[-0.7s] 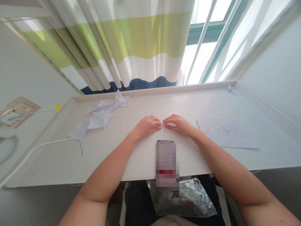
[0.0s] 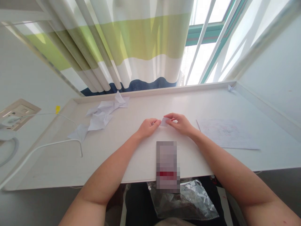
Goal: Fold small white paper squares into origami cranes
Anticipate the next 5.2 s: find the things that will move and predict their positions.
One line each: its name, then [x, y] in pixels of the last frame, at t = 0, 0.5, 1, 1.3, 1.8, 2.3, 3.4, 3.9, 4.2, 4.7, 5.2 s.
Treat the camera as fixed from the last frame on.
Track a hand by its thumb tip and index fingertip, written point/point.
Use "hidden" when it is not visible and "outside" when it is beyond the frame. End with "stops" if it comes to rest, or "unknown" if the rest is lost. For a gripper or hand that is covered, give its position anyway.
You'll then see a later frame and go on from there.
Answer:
left hand: [161, 121]/[160, 127] [161, 126]/[160, 127] [162, 128]/[162, 129] [164, 131]/[166, 131] [163, 137]/[167, 130] [163, 136]/[167, 131] [161, 125]/[161, 127] [161, 126]/[164, 126] [162, 130]/[165, 125] [162, 130]/[164, 125] [162, 127]/[163, 122]
right hand: [167, 121]/[163, 118] [166, 123]/[164, 124] [168, 125]/[165, 127] [167, 125]/[164, 127] [166, 123]/[165, 123] [175, 114]/[172, 113] [166, 122]/[165, 124] [167, 119]/[166, 120] [166, 117]/[169, 115] [170, 113]/[169, 115] [166, 122]/[163, 121]

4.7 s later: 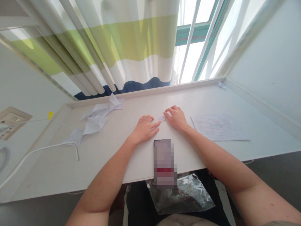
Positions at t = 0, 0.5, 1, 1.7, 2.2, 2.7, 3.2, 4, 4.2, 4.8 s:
small folded white paper: [162, 119] [160, 121] [160, 125] [159, 126] [159, 127] [160, 126] stops
right hand: [165, 112]/[165, 114] [161, 121]/[159, 120] [165, 122]/[162, 124] [162, 125]/[156, 124] [160, 126]/[159, 127] [162, 130]/[158, 127] [162, 128]/[157, 123] [163, 127]/[159, 125] [163, 127]/[159, 125] [164, 125]/[161, 125]

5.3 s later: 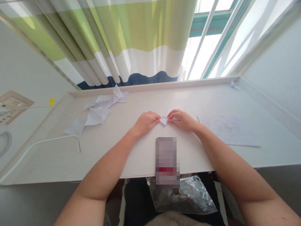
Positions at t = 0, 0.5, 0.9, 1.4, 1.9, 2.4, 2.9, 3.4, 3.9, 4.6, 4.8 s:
left hand: [159, 120]/[160, 123] [161, 122]/[162, 120] [161, 123]/[162, 120] [164, 120]/[162, 120] [164, 120]/[161, 119] [164, 120]/[162, 119] [164, 122]/[162, 118] [164, 121]/[163, 119] [165, 124]/[164, 118] [163, 124]/[166, 125] [164, 125]/[165, 126]
right hand: [168, 120]/[168, 123] [168, 118]/[168, 121] [167, 117]/[168, 120] [165, 120]/[165, 120] [165, 117]/[167, 120] [162, 117]/[167, 119] [163, 118]/[167, 119] [164, 119]/[167, 119] [169, 122]/[163, 113] [168, 120]/[166, 120] [168, 120]/[166, 123]

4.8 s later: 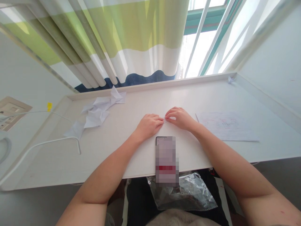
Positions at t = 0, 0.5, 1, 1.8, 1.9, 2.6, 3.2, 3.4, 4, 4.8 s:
left hand: [162, 124]/[164, 125] [162, 126]/[164, 125] [159, 120]/[161, 117] [160, 121]/[161, 122] [160, 122]/[162, 123] [160, 125]/[158, 125] [159, 123]/[161, 118] [160, 123]/[160, 121] [160, 124]/[160, 124] [162, 128]/[161, 121]
right hand: [166, 119]/[165, 122] [169, 113]/[170, 112] [168, 117]/[162, 112] [164, 117]/[161, 117] [165, 121]/[160, 122] [164, 123]/[162, 124] [162, 122]/[160, 120] [162, 123]/[161, 122] [164, 124]/[164, 125] [164, 125]/[161, 122]

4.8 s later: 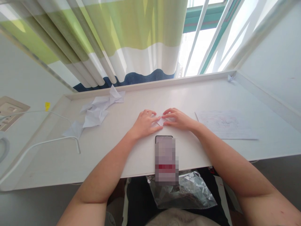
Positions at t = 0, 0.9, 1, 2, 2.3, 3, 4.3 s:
left hand: [161, 127]/[161, 120] [160, 125]/[161, 123] [160, 125]/[161, 125] [160, 122]/[161, 123] [160, 121]/[161, 123] stops
right hand: [163, 124]/[160, 121] [167, 123]/[166, 126] [167, 123]/[166, 126] [166, 119]/[167, 121] [165, 122]/[165, 121] [162, 118]/[164, 119] [164, 115]/[163, 116]

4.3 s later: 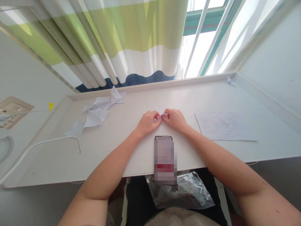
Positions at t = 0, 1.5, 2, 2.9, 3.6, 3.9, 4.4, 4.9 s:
left hand: [160, 120]/[160, 119] [155, 117]/[158, 115] [153, 119]/[158, 118] [157, 117]/[158, 118] stops
right hand: [164, 116]/[163, 117] [162, 116]/[160, 115] [163, 121]/[160, 120] [161, 117]/[160, 120] [161, 116]/[161, 117] [165, 117]/[160, 117] [164, 120]/[158, 120] [163, 120]/[158, 122]

